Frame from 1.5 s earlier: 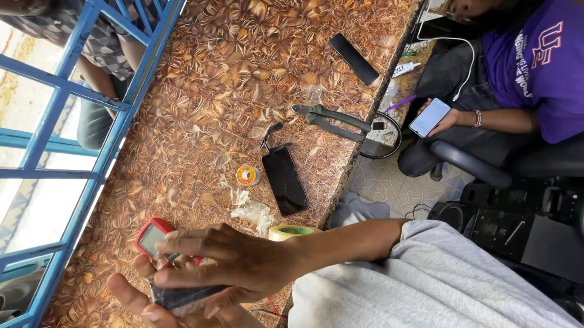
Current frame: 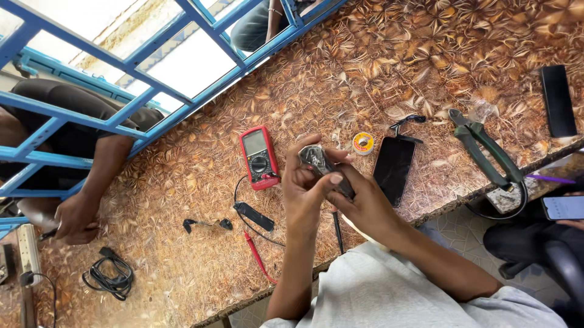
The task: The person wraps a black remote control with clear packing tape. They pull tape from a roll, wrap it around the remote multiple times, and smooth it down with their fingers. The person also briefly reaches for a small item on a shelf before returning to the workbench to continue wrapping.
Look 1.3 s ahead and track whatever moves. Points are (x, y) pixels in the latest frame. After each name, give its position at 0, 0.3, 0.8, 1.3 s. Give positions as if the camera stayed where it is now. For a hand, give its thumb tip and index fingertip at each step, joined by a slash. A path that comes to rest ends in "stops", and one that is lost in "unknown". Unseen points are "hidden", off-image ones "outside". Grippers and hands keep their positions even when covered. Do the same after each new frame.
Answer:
black remote control: (328, 172) (324, 175) (322, 185) (317, 186)
left hand: (345, 184)/(316, 139) (333, 173)/(317, 153) (308, 159)/(298, 148) (294, 161)/(284, 152)
right hand: (325, 189)/(327, 188) (338, 193)/(325, 189) (352, 197)/(334, 211) (360, 221)/(347, 206)

